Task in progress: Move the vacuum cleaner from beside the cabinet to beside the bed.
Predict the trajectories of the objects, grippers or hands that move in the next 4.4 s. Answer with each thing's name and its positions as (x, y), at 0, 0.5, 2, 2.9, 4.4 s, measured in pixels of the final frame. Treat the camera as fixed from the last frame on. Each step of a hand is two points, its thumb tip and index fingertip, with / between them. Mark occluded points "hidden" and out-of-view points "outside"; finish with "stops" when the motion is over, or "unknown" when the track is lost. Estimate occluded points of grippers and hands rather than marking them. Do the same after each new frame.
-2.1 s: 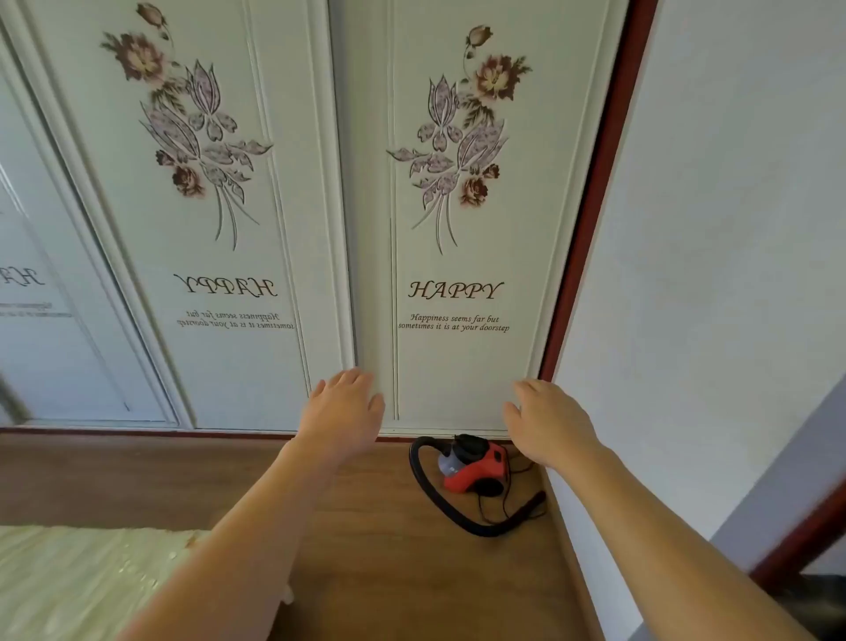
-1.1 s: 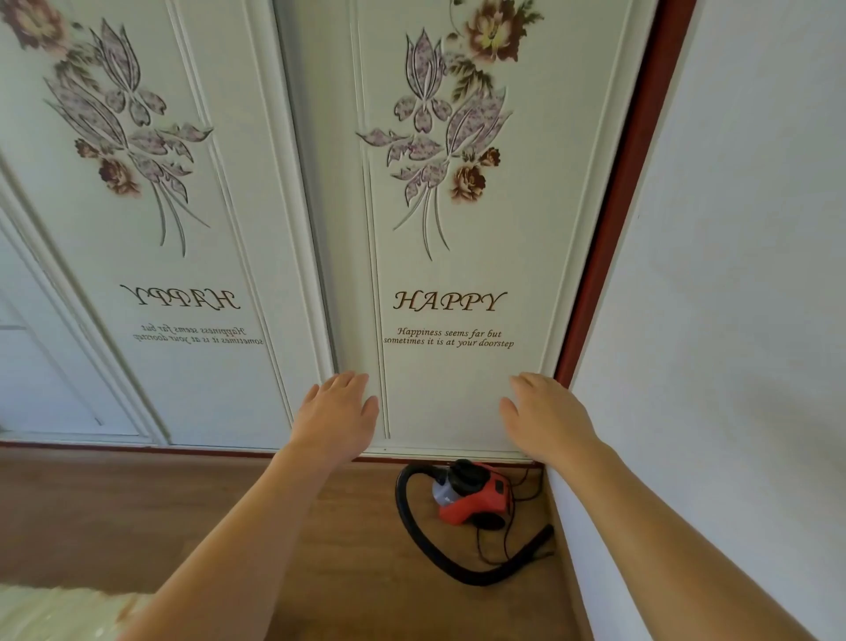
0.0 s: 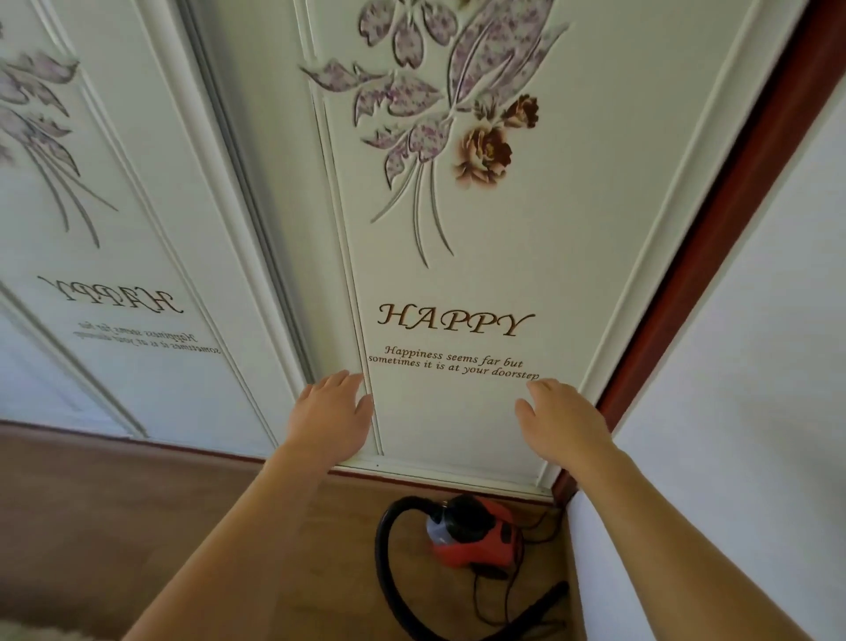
red canister vacuum cleaner: (475, 534) (475, 534) (475, 534) (471, 534) (407, 465)
black ribbed vacuum hose: (391, 595) (391, 595) (388, 590) (389, 594) (302, 440)
black power plug with cord: hidden hidden (450, 503) (453, 509) (391, 415)
left hand: (365, 391)/(359, 372) (347, 385)/(340, 375) (391, 538)/(371, 523) (393, 547)/(382, 535) (320, 442)/(300, 422)
right hand: (522, 395)/(529, 388) (473, 377)/(480, 373) (455, 505)/(460, 499) (457, 507)/(460, 514) (397, 418)/(396, 434)

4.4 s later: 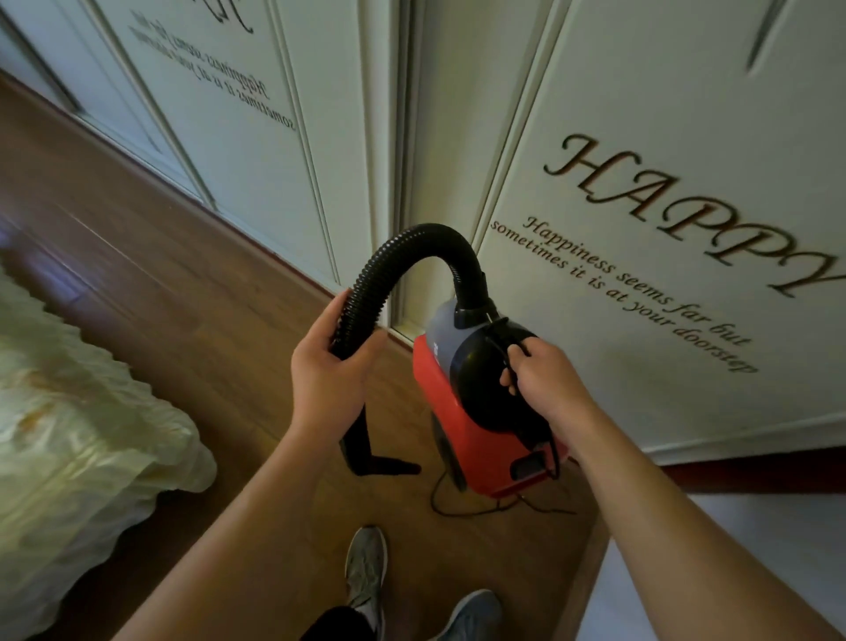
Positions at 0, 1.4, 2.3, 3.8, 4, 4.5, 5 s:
red canister vacuum cleaner: (486, 403) outside outside outside outside outside outside
black ribbed vacuum hose: (357, 317) hidden outside outside outside outside outside
black power plug with cord: (504, 336) outside outside outside outside outside outside
right hand: (512, 344)/(499, 368) outside outside outside outside outside outside

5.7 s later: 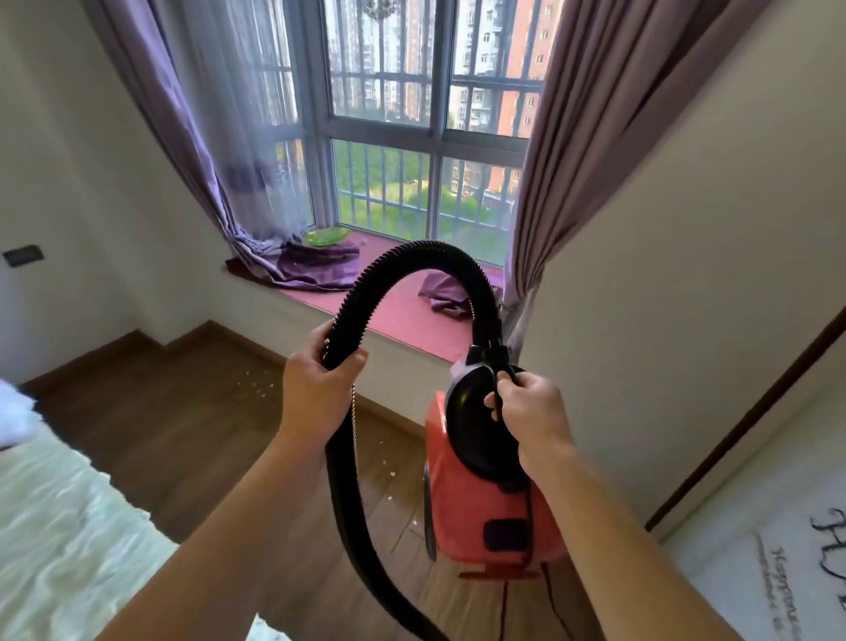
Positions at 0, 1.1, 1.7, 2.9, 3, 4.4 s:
red canister vacuum cleaner: (489, 467) (275, 292) (168, 264) (58, 207) (53, 210) outside
black ribbed vacuum hose: (341, 350) (151, 257) (26, 230) outside outside outside
black power plug with cord: (500, 359) (254, 241) (139, 217) (25, 173) (17, 177) outside
left hand: (364, 354)/(357, 326) (171, 253)/(158, 245) (46, 228)/(32, 216) outside outside outside
right hand: (502, 374)/(487, 386) (259, 248)/(253, 252) (147, 224)/(141, 229) (33, 178)/(28, 179) (27, 182)/(22, 184) outside

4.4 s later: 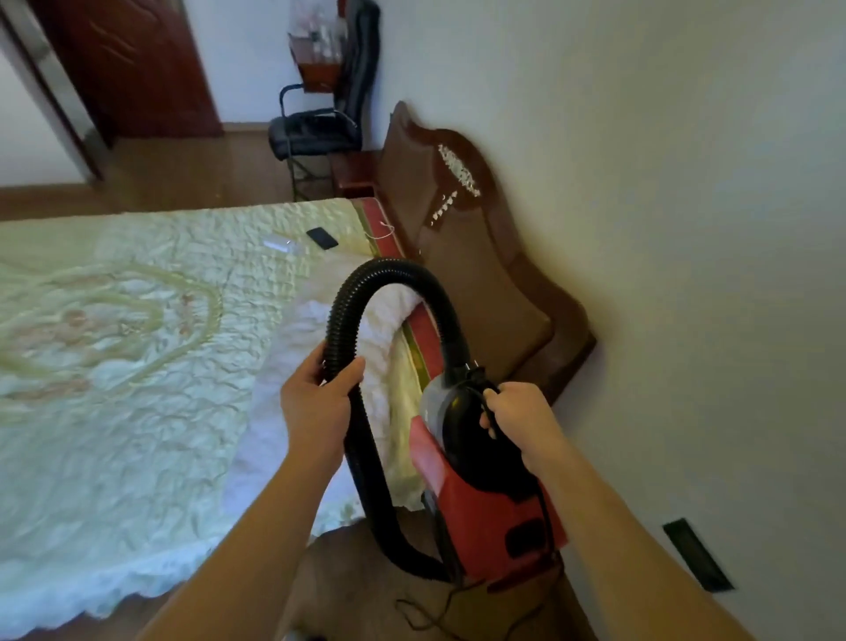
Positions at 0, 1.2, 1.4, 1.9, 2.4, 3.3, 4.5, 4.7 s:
red canister vacuum cleaner: (484, 476) (411, 535) (408, 549) (391, 567) (392, 564) (393, 555) (399, 551) (399, 551)
black ribbed vacuum hose: (340, 359) (261, 523) (268, 550) (272, 591) (283, 598) (303, 597) (320, 605) (319, 607)
black power plug with cord: (480, 383) (365, 494) (364, 516) (352, 553) (356, 555) (365, 549) (371, 543) (373, 542)
left hand: (361, 358)/(351, 340) (272, 534)/(271, 531) (278, 562)/(276, 561) (280, 601)/(279, 597) (285, 610)/(284, 604) (304, 608)/(297, 605) (326, 620)/(317, 616) (326, 622)/(316, 618)
right hand: (487, 394)/(482, 411) (379, 497)/(388, 504) (376, 517)/(387, 526) (363, 551)/(373, 559) (364, 553)/(374, 556) (375, 546)/(379, 551) (379, 542)/(368, 542) (380, 542)/(372, 538)

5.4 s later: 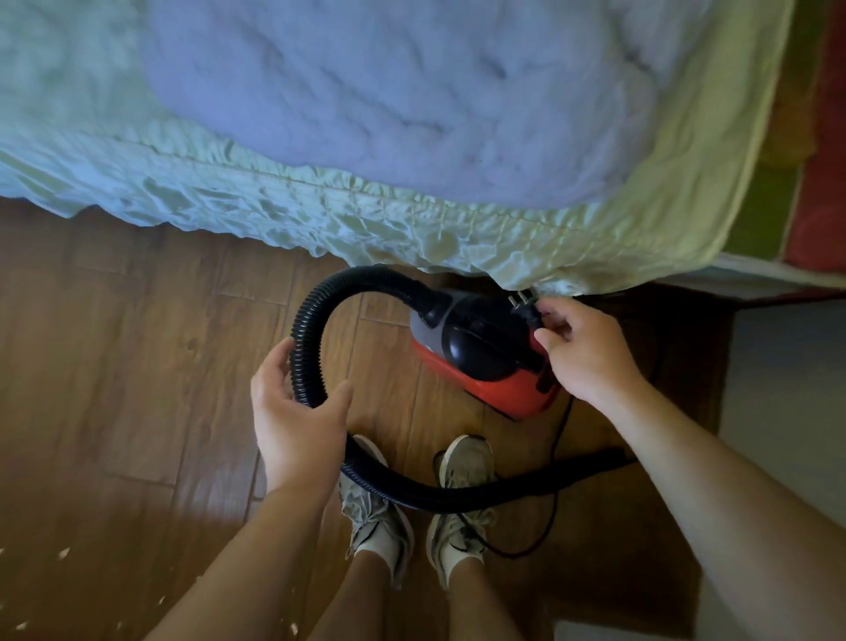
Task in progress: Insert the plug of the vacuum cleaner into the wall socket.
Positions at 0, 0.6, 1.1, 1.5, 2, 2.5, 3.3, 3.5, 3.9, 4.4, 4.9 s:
black ribbed vacuum hose: (311, 397) outside stops
black power plug with cord: (526, 312) (791, 267) outside hidden hidden hidden outside outside outside outside outside
left hand: (345, 379)/(288, 335) (593, 416)/(565, 327) outside outside outside outside outside outside outside outside outside
right hand: (535, 330)/(526, 307) (723, 297)/(763, 271) outside outside unknown

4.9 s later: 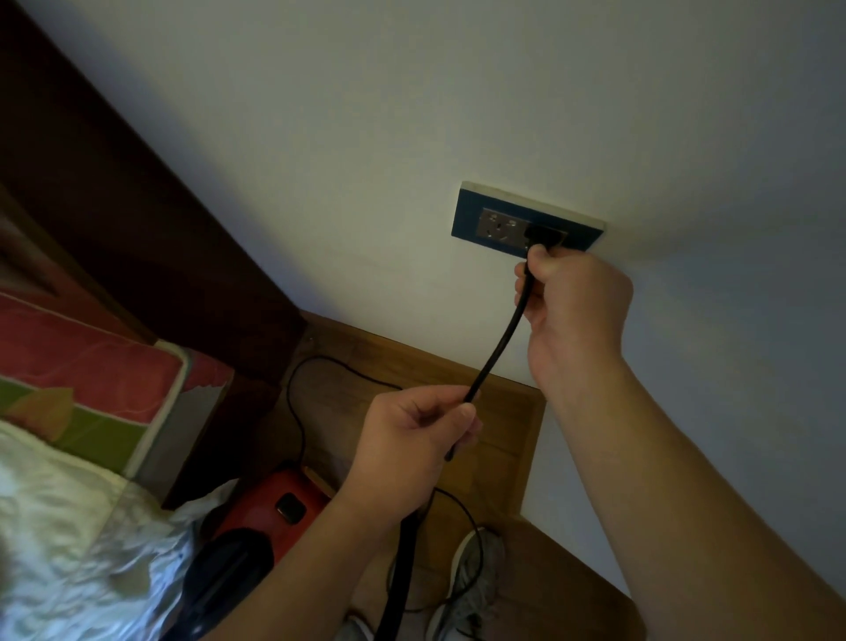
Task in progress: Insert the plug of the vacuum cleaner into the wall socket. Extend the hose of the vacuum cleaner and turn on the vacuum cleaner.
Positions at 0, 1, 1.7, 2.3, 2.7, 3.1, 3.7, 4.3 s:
left hand: (463, 410)/(474, 393) (464, 464)/(472, 416) (431, 466)/(411, 370) (33, 436)/(60, 341) outside outside unknown
right hand: (527, 250)/(526, 248) (533, 286)/(546, 250) (534, 320)/(533, 259) (269, 252)/(300, 179) outside outside unknown

